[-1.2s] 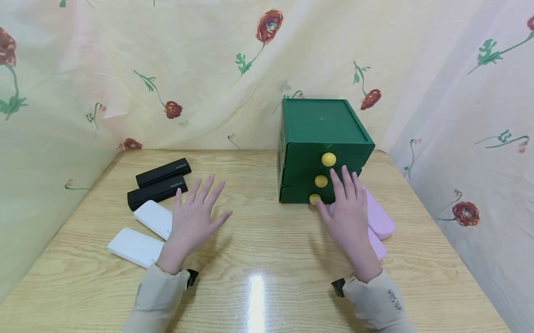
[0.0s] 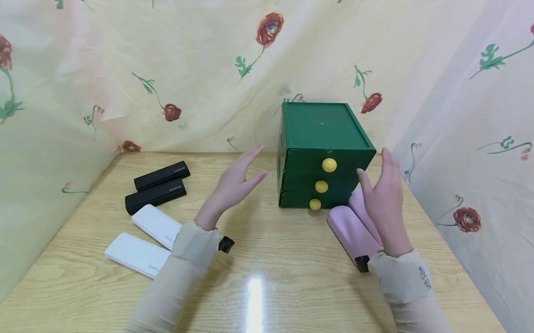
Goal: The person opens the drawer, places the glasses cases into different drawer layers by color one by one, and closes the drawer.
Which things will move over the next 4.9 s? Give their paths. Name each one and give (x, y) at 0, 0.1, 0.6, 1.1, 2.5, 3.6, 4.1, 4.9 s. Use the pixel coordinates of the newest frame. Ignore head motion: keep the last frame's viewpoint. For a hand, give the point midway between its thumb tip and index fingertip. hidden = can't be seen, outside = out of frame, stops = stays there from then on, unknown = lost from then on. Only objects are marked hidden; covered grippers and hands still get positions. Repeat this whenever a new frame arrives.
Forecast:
green plastic drawer cabinet: (325, 143) (325, 143) (325, 143) (322, 143) (268, 143) (260, 144) stops
green drawer with yellow knob: (329, 162) (329, 162) (329, 162) (324, 162) (268, 163) (260, 164) stops
left hand: (275, 158) (279, 155) (298, 149) (299, 147) (241, 147) (231, 155) (238, 166) (267, 171)
right hand: (382, 158) (382, 155) (379, 150) (372, 149) (313, 151) (309, 148) (310, 140) unknown

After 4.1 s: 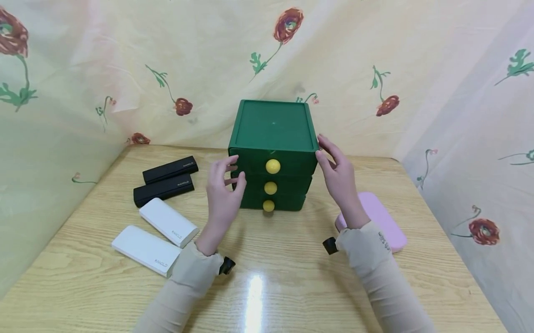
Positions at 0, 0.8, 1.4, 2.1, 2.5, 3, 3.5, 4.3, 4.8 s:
green drawer with yellow knob: (273, 164) (273, 164) (273, 164) (272, 163) (273, 164) (273, 168) (273, 172) (272, 179) (273, 183)
left hand: (251, 165) (279, 172) (287, 171) (288, 168) (288, 169) (287, 175) (286, 182) (285, 196) (285, 204)

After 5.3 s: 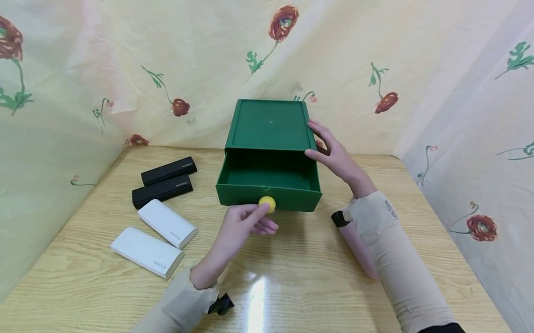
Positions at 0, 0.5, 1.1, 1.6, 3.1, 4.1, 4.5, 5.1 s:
green drawer with yellow knob: (269, 185) (270, 187) (269, 189) (270, 189) (268, 199) stops
left hand: (281, 208) (282, 211) (282, 217) (285, 216) (281, 240) (280, 241) (268, 245) (233, 237)

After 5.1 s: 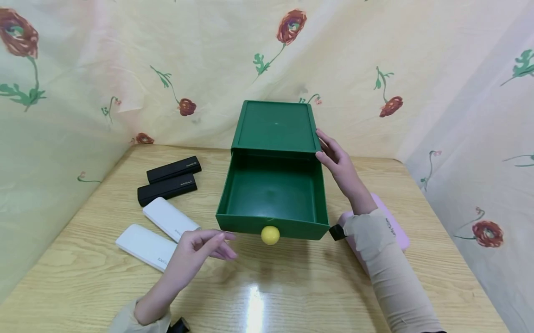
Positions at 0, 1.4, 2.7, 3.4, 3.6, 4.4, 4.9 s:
white glasses case: (171, 220) (171, 220) (174, 221) (179, 223) (180, 222) (179, 216) (178, 197)
left hand: (238, 236) (191, 221) (183, 223) (191, 225) (194, 223) (189, 215) (186, 198)

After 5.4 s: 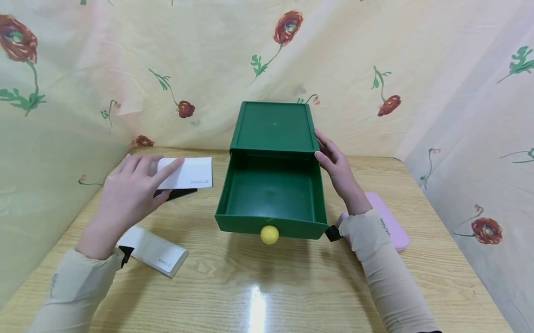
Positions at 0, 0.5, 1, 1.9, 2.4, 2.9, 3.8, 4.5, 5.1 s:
white glasses case: (179, 173) (197, 162) (250, 172) (287, 179) (282, 181) (277, 179) (275, 181) (276, 172) (275, 170)
left hand: (182, 176) (201, 164) (251, 173) (289, 177) (286, 183) (285, 180) (281, 183) (279, 177) (277, 173)

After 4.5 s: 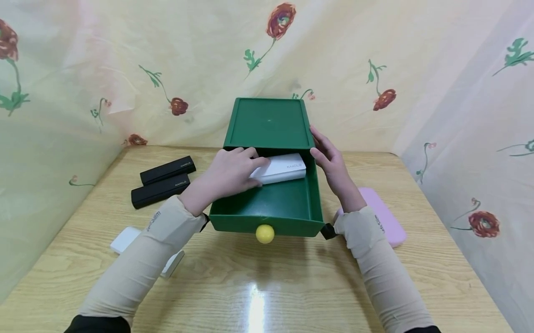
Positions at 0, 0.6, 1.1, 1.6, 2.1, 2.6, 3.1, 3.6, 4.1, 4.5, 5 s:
white glasses case: (126, 240) (126, 240) (126, 240) (126, 240) (126, 240) (126, 240) (126, 240) (126, 240) (126, 240) (149, 254) (152, 244)
left hand: (274, 174) (272, 171) (265, 166) (240, 167) (217, 180) (189, 202) (169, 219) (162, 239) (158, 247) (159, 254) (167, 244)

